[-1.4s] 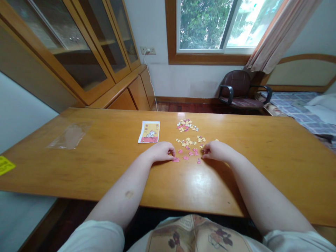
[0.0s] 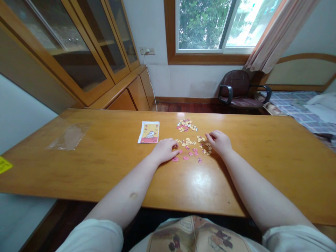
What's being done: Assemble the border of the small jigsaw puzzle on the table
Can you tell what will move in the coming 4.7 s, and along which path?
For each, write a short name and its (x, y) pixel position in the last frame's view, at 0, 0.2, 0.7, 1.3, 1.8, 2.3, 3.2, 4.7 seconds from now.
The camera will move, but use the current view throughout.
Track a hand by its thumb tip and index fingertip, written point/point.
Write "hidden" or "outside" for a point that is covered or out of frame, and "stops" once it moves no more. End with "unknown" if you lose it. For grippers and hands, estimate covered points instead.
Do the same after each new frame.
pink jigsaw piece: (181, 151) (180, 152) (179, 151) (180, 151) (180, 151) (180, 153) (192, 160) (192, 161)
left hand: (179, 152)/(177, 149) (182, 153)/(179, 150) (180, 153)/(178, 151) (180, 152)/(180, 151) (179, 152)/(178, 152) (179, 154)/(179, 153) (192, 161)/(192, 161) (192, 161)/(191, 160)
right hand: (207, 135)/(208, 140) (206, 135)/(207, 140) (205, 136)/(207, 141) (205, 136)/(207, 141) (205, 136)/(207, 141) (204, 137)/(206, 142) (203, 137)/(206, 142) (199, 162)/(200, 161)

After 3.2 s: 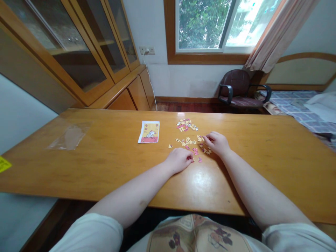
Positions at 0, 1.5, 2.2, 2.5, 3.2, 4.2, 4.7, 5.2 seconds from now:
left hand: (192, 161)/(192, 161) (192, 161)/(191, 160) (192, 161)/(192, 160) (193, 161)/(193, 160) (192, 162)/(193, 163) (192, 161)/(193, 162) (186, 153)/(188, 155) (176, 145)/(177, 146)
right hand: (203, 137)/(206, 141) (199, 161)/(200, 161) (198, 161)/(200, 161) (198, 161)/(199, 161) (199, 161)/(199, 161) (200, 160)/(199, 160) (200, 159)/(200, 158) (201, 158)/(198, 158)

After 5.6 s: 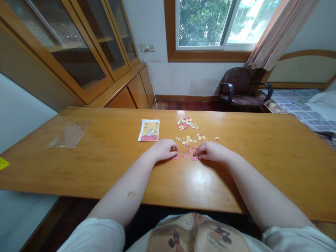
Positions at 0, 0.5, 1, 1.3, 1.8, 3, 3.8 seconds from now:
pink jigsaw piece: (196, 158) (196, 158) (196, 158) (196, 159) (191, 164) hidden (185, 161)
pink jigsaw piece: (186, 155) (186, 155) (186, 155) (186, 155) (186, 155) (175, 162) (173, 159)
left hand: (177, 153)/(176, 153) (173, 160)/(173, 154) (174, 158)/(173, 155) (175, 156)/(174, 153) (179, 157)/(180, 158) (172, 170)/(178, 166) (173, 160)/(174, 156)
right hand: (200, 158)/(194, 157) (202, 158)/(194, 156) (199, 159)/(194, 158) (199, 161)/(195, 159) (193, 166)/(192, 162) (192, 156)/(189, 156) (186, 165)/(186, 164)

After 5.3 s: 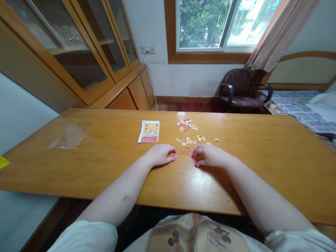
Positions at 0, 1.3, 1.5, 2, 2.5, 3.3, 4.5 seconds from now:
pink jigsaw piece: (191, 153) (188, 154) (187, 153) (188, 154) (188, 155) (185, 157) (180, 160)
left hand: (176, 159)/(175, 154) (178, 157)/(178, 155) (181, 161)/(186, 155) (176, 151)/(179, 149) (173, 155)/(171, 155) (175, 158)/(174, 156) (176, 158)/(174, 156)
right hand: (197, 165)/(195, 161) (188, 154)/(189, 156) (191, 150)/(192, 151) (192, 152)/(190, 153) (190, 155)/(190, 156) (187, 158)/(187, 158) (181, 161)/(182, 160)

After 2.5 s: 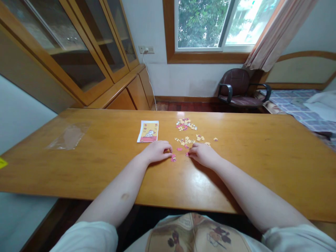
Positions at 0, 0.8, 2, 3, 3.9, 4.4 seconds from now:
pink jigsaw piece: (173, 159) (175, 158) (175, 157) (175, 157) (176, 154) (176, 152)
pink jigsaw piece: (187, 155) (185, 157) (179, 159) (180, 159) (179, 155) (179, 153)
right hand: (189, 155)/(189, 155) (186, 158)/(187, 158) (181, 160)/(181, 160) (182, 168)/(181, 164) (182, 164)/(181, 157) (201, 145)/(202, 146)

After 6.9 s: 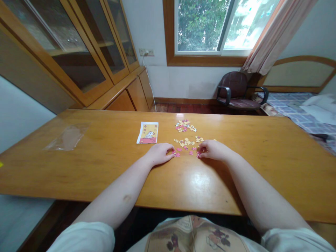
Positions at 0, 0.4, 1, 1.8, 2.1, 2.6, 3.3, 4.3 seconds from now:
left hand: (175, 155)/(174, 153) (178, 157)/(178, 155) (180, 161)/(184, 155) (180, 156)/(179, 157) (183, 162)/(187, 155) (185, 153)/(184, 153) (187, 154)/(185, 155) (190, 155)/(189, 155)
right hand: (200, 157)/(200, 154) (197, 157)/(197, 155) (198, 154)/(198, 153) (198, 158)/(197, 154) (197, 156)/(196, 153) (198, 150)/(198, 151) (196, 156)/(197, 153) (196, 157)/(196, 153)

